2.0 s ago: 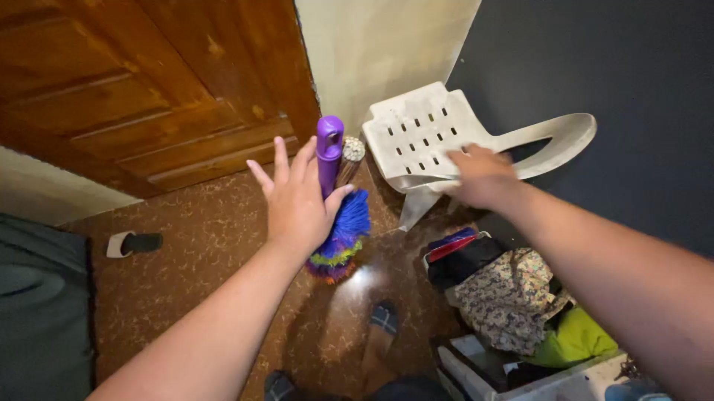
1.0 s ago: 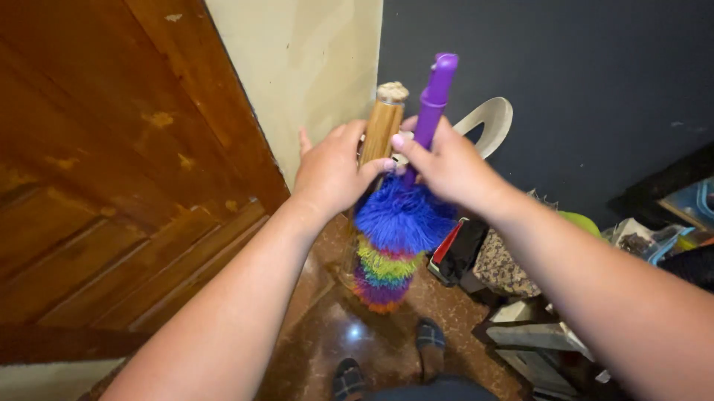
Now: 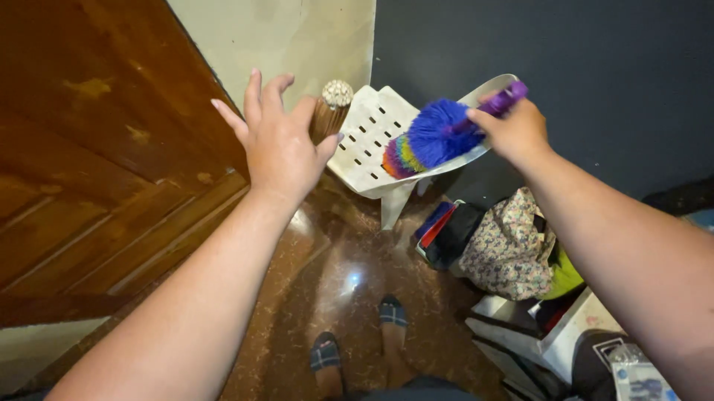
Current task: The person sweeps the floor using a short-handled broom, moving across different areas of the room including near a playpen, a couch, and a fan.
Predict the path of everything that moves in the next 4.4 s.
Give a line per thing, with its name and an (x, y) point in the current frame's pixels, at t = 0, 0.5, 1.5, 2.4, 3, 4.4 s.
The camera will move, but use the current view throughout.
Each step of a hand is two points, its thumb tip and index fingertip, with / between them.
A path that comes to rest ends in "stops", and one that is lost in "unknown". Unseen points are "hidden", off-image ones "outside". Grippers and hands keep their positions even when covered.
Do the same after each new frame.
rainbow duster with purple handle: (441, 134) (464, 124) (398, 189) stops
short-handled straw broom: (326, 139) (372, 176) (273, 232) (288, 208) (315, 242) (183, 315)
left hand: (336, 143)/(318, 100) (382, 154)/(360, 120) (235, 284)/(173, 266) (233, 303)/(189, 325) (248, 355)/(212, 382) outside
right hand: (472, 112)/(484, 105) (528, 88)/(596, 49) (294, 235)/(299, 234) (327, 177)/(329, 183) (339, 239)/(346, 237) (196, 266)/(182, 249)

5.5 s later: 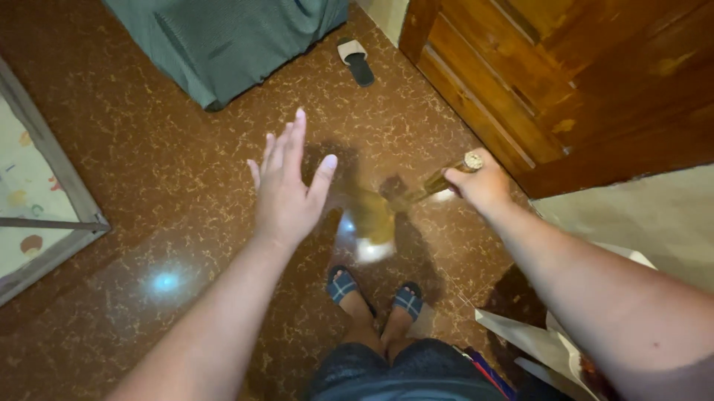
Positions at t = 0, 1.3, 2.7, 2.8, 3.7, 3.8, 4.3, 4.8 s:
short-handled straw broom: (408, 198) (404, 185) (377, 92) (389, 65) (392, 71) (409, 56) (430, 81) (371, 52)
left hand: (334, 158)/(299, 110) (300, 163)/(270, 113) (335, 77)/(280, 30) (331, 70)/(264, 23) (337, 67)/(267, 27) (342, 74)/(271, 36) (337, 100)/(267, 69) (317, 75)/(242, 41)
right hand: (446, 172)/(461, 165) (413, 180)/(427, 168) (405, 54)/(420, 33) (414, 33)/(430, 14) (429, 34)/(434, 24) (450, 21)/(457, 8) (444, 66)/(450, 51) (407, 23)/(412, 11)

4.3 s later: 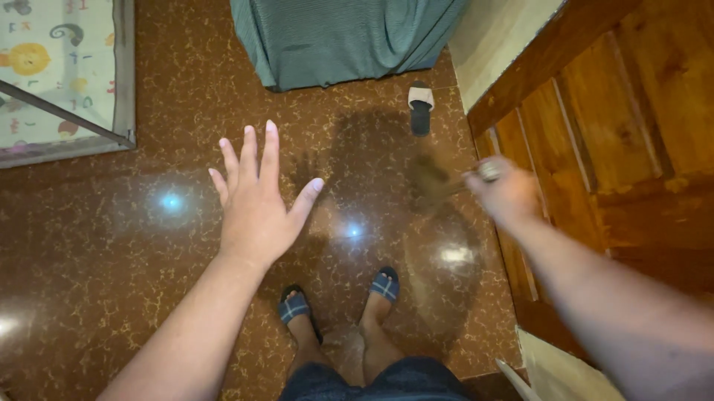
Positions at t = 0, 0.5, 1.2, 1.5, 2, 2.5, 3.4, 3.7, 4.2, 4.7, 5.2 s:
short-handled straw broom: (448, 186) (398, 138) (321, 107) (355, 67) (310, 113) (405, 112) (358, 88) (345, 83) (188, 96) (139, 32) (26, 80)
left hand: (319, 183)/(268, 125) (314, 150)/(259, 88) (222, 80)/(165, 22) (210, 81)/(158, 29) (189, 99)/(138, 52) (211, 80)/(163, 33) (250, 88)/(207, 43) (198, 97)/(147, 58) (102, 99)/(42, 71) (18, 81)/outside (27, 104)/outside
right hand: (467, 180)/(482, 169) (442, 130)/(455, 121) (358, 101)/(375, 91) (388, 57)/(409, 50) (339, 101)/(356, 91) (449, 108)/(470, 104) (414, 84)/(431, 79) (359, 81)/(377, 72) (222, 74)/(236, 60) outside outside

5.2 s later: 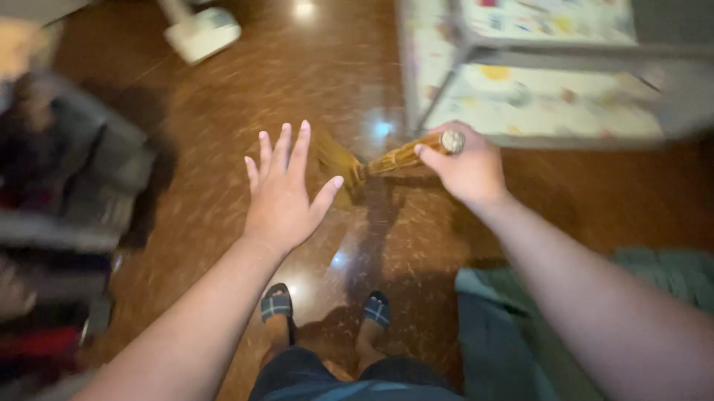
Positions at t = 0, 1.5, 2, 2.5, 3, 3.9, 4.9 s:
short-handled straw broom: (379, 165) outside (247, 304) outside (288, 271) outside (50, 307)
left hand: (339, 183)/(302, 124) outside outside outside outside outside outside
right hand: (419, 149)/(434, 138) outside (246, 284)/(251, 262) (201, 357)/(198, 331) (296, 245)/(301, 227) outside/(75, 386) (67, 289)/(68, 268)

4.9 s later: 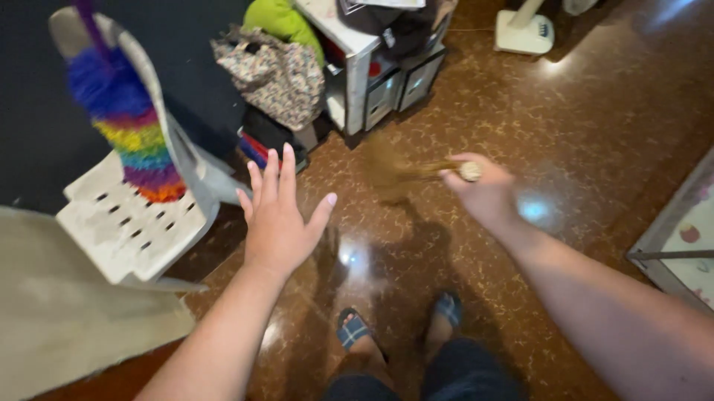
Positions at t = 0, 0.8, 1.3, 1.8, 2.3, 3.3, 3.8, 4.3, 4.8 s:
short-handled straw broom: (415, 172) (484, 134) (502, 87) (521, 85) (575, 2) (609, 4) (600, 1) (644, 75) (690, 231)
left hand: (333, 200)/(284, 147) (445, 122)/(408, 73) (480, 75)/(451, 26) (480, 22)/outside outside outside outside outside outside
right hand: (444, 171)/(453, 157) (508, 139)/(519, 130) (530, 93)/(536, 86) (543, 88)/(554, 86) (621, 5)/(633, 9) (629, 3)/(642, 7) outside/(643, 4) (644, 87)/(660, 94) (705, 255)/(713, 278)

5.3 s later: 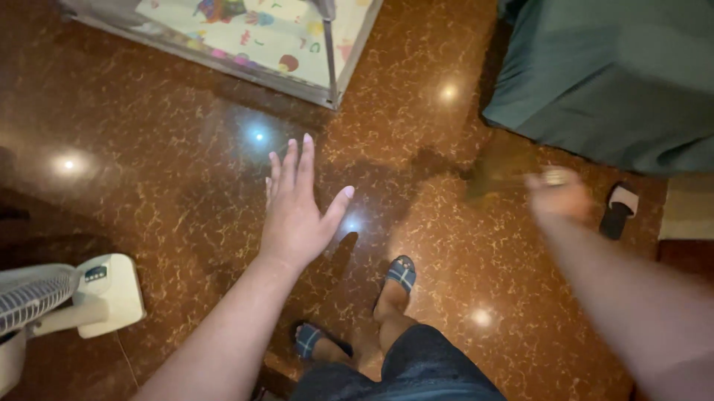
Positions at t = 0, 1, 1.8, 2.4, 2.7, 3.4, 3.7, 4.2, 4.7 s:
short-handled straw broom: (515, 174) (615, 181) (497, 26) outside outside outside outside outside outside
left hand: (349, 192)/(303, 136) (422, 152)/(395, 90) (414, 10)/outside outside outside outside outside outside outside
right hand: (530, 181)/(551, 176) (639, 192)/(665, 194) (541, 23)/(554, 14) outside outside outside outside outside outside

